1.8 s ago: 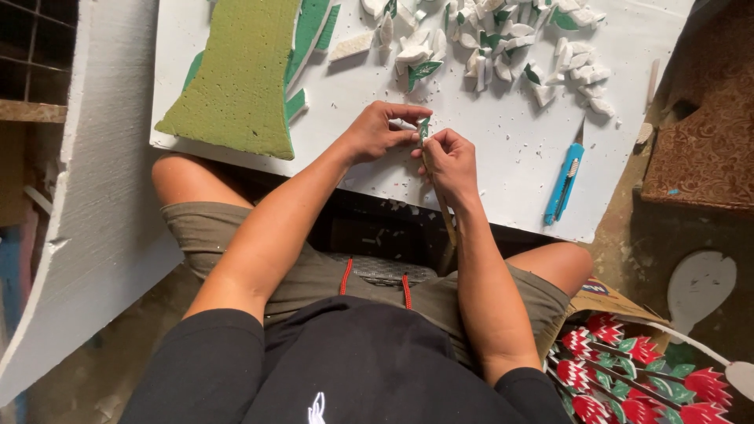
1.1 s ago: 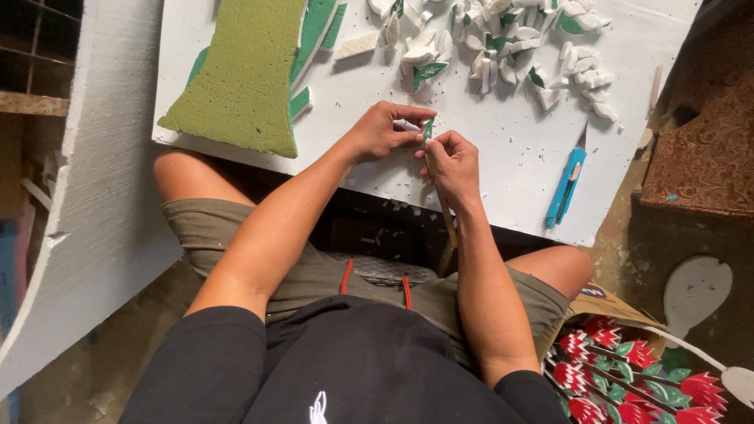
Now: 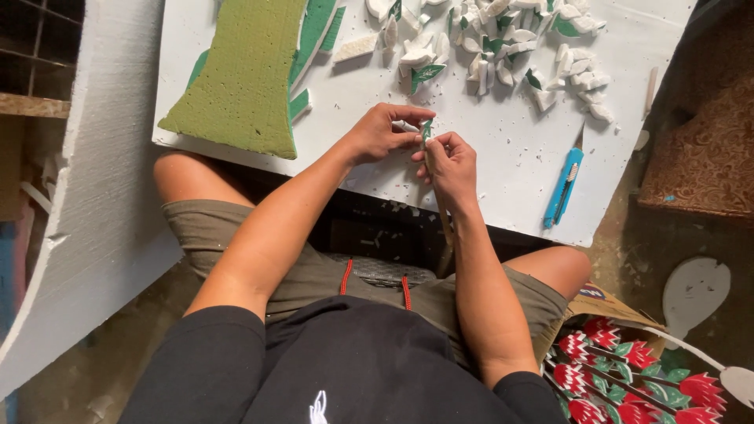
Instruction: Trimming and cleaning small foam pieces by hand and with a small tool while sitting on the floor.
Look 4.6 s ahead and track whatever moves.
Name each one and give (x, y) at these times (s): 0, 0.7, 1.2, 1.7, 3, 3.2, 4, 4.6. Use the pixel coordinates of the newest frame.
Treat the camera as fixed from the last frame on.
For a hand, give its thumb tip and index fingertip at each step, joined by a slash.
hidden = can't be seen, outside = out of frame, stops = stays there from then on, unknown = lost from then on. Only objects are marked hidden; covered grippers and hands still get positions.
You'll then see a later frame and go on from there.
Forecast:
wooden-handled carving tool: (441, 205) (436, 189) (439, 187) (437, 183) (442, 184) stops
green and white foam leaf: (426, 130) (424, 123) (425, 116) (420, 115) (424, 121) stops
left hand: (420, 139)/(432, 113) (422, 131)/(431, 105) (411, 120)/(423, 92) (415, 124)/(418, 108) (417, 129)/(421, 117) (417, 129)/(420, 120) stops
right hand: (430, 144)/(429, 148) (440, 136)/(436, 144) (444, 136)/(441, 144) (439, 122)/(439, 129) (429, 127)/(428, 132) stops

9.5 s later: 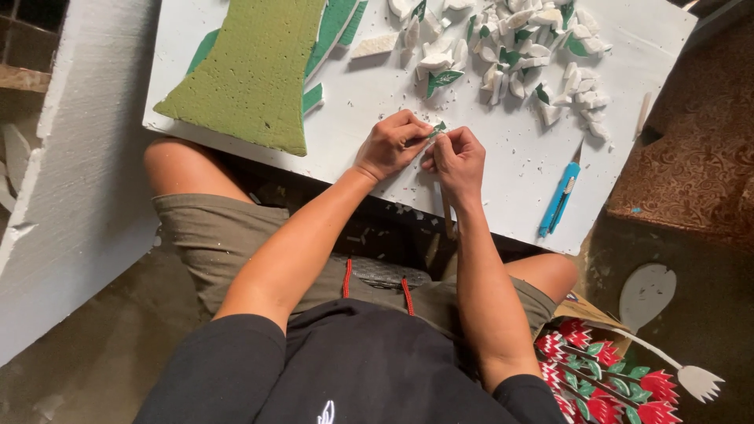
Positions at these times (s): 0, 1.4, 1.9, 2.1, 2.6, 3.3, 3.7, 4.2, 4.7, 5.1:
left hand: (429, 136)/(429, 136) (422, 133)/(428, 118) (429, 134)/(435, 130) (428, 134)/(435, 130) (429, 134)/(435, 131) stops

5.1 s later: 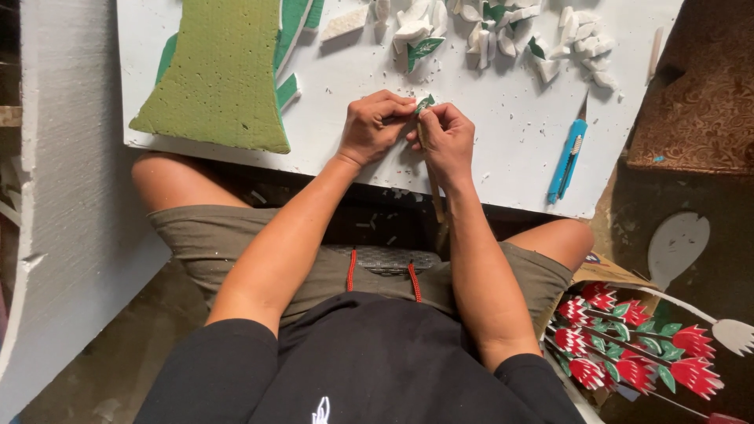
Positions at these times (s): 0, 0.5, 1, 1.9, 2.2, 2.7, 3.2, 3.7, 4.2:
wooden-handled carving tool: (432, 177) (429, 176) (428, 177) (431, 178) (431, 179) (430, 179) (430, 165) (431, 169) (479, 157)
green and white foam leaf: (424, 104) (425, 102) (427, 101) (425, 101) (425, 101) (425, 102) (420, 102) (415, 103) (429, 33)
left hand: (414, 110)/(418, 111) (415, 111)/(419, 111) (416, 112)/(419, 112) (414, 111)/(417, 111) (413, 111)/(417, 111) (413, 110)/(417, 113) (409, 105)/(414, 94) (413, 102)/(408, 92) (425, 32)/(426, 27)
right hand: (424, 112)/(419, 119) (424, 111)/(420, 119) (424, 112)/(419, 120) (424, 114)/(420, 121) (422, 114)/(419, 120) (423, 114)/(417, 121) (451, 105)/(446, 113) (439, 110)/(438, 119) (492, 100)/(489, 108)

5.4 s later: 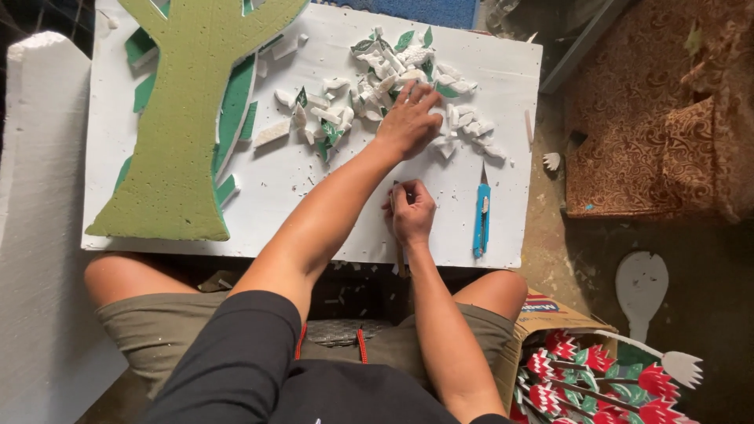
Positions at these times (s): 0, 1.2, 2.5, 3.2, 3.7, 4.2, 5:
wooden-handled carving tool: (398, 231) (386, 244) (378, 245) stops
left hand: (435, 130)/(429, 126) (352, 199)/(350, 177) (349, 195)/(352, 183) stops
right hand: (397, 186)/(391, 194) (375, 193)/(374, 197) (363, 195)/(361, 201) (361, 194)/(359, 201) (360, 195)/(358, 203) (357, 197)/(356, 206) (355, 200)/(353, 208)

